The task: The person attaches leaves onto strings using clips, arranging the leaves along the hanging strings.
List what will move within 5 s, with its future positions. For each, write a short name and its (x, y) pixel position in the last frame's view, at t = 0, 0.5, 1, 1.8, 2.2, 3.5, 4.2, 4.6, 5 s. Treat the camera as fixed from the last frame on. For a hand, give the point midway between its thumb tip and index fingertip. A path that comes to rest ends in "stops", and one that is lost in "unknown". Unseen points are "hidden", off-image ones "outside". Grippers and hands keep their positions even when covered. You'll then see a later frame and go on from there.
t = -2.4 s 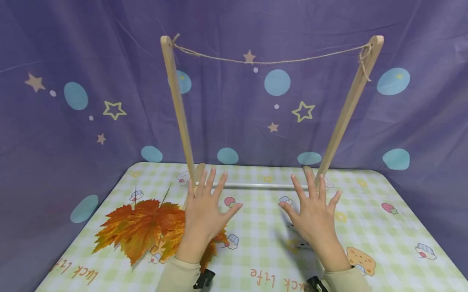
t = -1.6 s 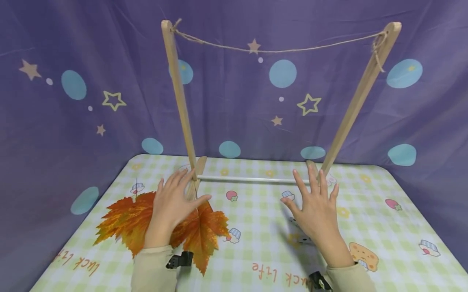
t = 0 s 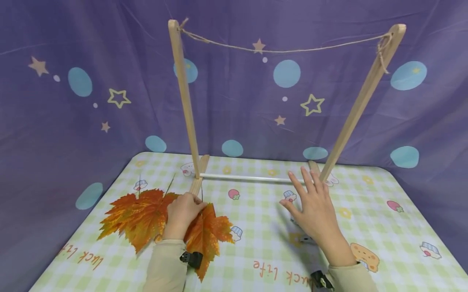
orange maple leaf: (205, 232) (205, 232) (206, 230) (207, 226) (206, 226) (206, 226) (208, 219) (213, 206) (219, 188)
gray clothespin: hidden hidden (309, 240) (309, 240) (309, 240) (308, 240) (306, 228) stops
left hand: (199, 205) (200, 204) (204, 198) (204, 194) (204, 194) (205, 194) (205, 186) (208, 173) (213, 159)
right hand: (279, 186) (279, 187) (300, 193) (312, 216) (309, 233) (309, 244) (305, 231) (308, 225) (306, 222)

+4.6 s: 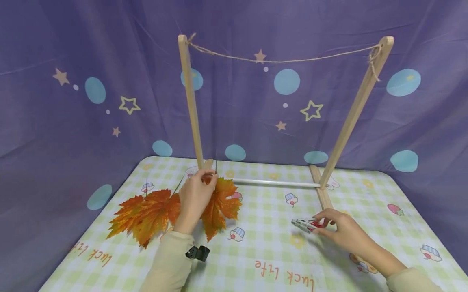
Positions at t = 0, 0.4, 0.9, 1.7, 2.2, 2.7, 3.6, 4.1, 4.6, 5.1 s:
orange maple leaf: (216, 204) (222, 186) (224, 179) (227, 163) (223, 151) (219, 140) (219, 132) (218, 132) (216, 134) (214, 137)
gray clothespin: (305, 226) (305, 225) (303, 224) (303, 220) (303, 215) (299, 209) (285, 187) (274, 166) (267, 153) (252, 137)
left hand: (212, 174) (217, 161) (221, 153) (226, 136) (219, 123) (213, 110) (212, 100) (212, 100) (209, 103) (208, 106)
right hand: (308, 225) (306, 222) (305, 221) (303, 219) (302, 214) (297, 209) (284, 186) (274, 165) (267, 152) (254, 135)

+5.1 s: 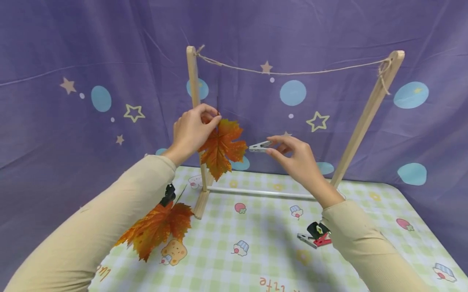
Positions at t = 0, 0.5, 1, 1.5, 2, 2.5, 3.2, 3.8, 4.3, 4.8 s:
gray clothespin: (260, 148) (251, 134) (247, 126) (242, 116) (240, 103) (236, 79) (231, 59) (227, 68) (223, 74) (223, 77)
left hand: (215, 116) (214, 119) (211, 116) (209, 113) (211, 107) (212, 106) (212, 106) (211, 110) stops
right hand: (261, 145) (252, 131) (248, 125) (244, 114) (242, 98) (239, 72) (233, 49) (227, 56) (223, 62) (219, 66)

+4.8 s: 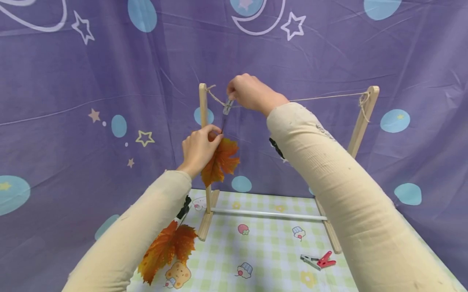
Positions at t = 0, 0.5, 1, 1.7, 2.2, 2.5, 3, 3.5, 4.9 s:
orange maple leaf: (219, 161) (222, 161) (234, 153) stops
orange maple leaf: (167, 247) (167, 247) (167, 247) (167, 247) (167, 247) (167, 247) (167, 247) (167, 247) (177, 241)
left hand: (218, 133) (219, 132) (221, 135) (190, 154) (179, 177) (175, 191) (184, 205) (183, 211) (179, 219)
right hand: (226, 96) (223, 91) (238, 90) (285, 151) (307, 187) (316, 205) (314, 230) (319, 245) (322, 256)

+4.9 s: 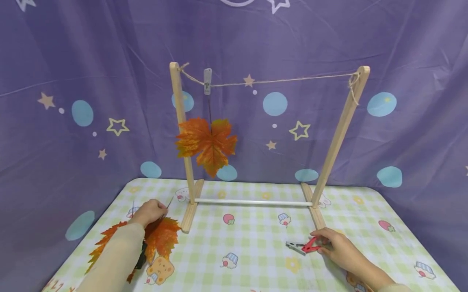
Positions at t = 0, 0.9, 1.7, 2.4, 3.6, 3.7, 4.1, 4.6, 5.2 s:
orange maple leaf: (156, 238) (158, 233) (156, 220) (176, 221) (214, 182) (218, 180) (230, 172) (245, 164) (259, 148)
red clothespin: (312, 246) (311, 245) (311, 239) (310, 238) (310, 238) (310, 237) (312, 236) (311, 231) (306, 220)
left hand: (160, 213) (158, 205) (153, 179) (185, 174) (228, 143) (231, 140) (242, 133) (252, 120) (260, 103)
right hand: (308, 244) (308, 241) (309, 236) (309, 233) (307, 232) (308, 232) (308, 230) (308, 225) (306, 215)

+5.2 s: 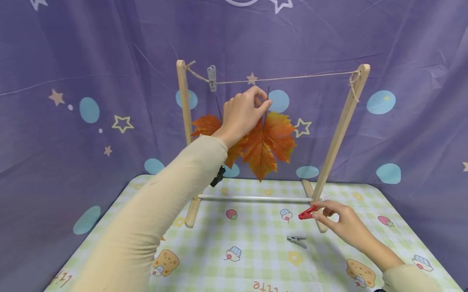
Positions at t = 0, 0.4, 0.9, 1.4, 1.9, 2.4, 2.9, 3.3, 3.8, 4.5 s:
red clothespin: (308, 213) (308, 200) (304, 175) (302, 150) (294, 127) (286, 110) (283, 98) (283, 89) (278, 78) (273, 76)
right hand: (307, 210) (309, 199) (307, 175) (305, 149) (297, 124) (289, 106) (286, 92) (286, 81) (282, 67) (275, 64)

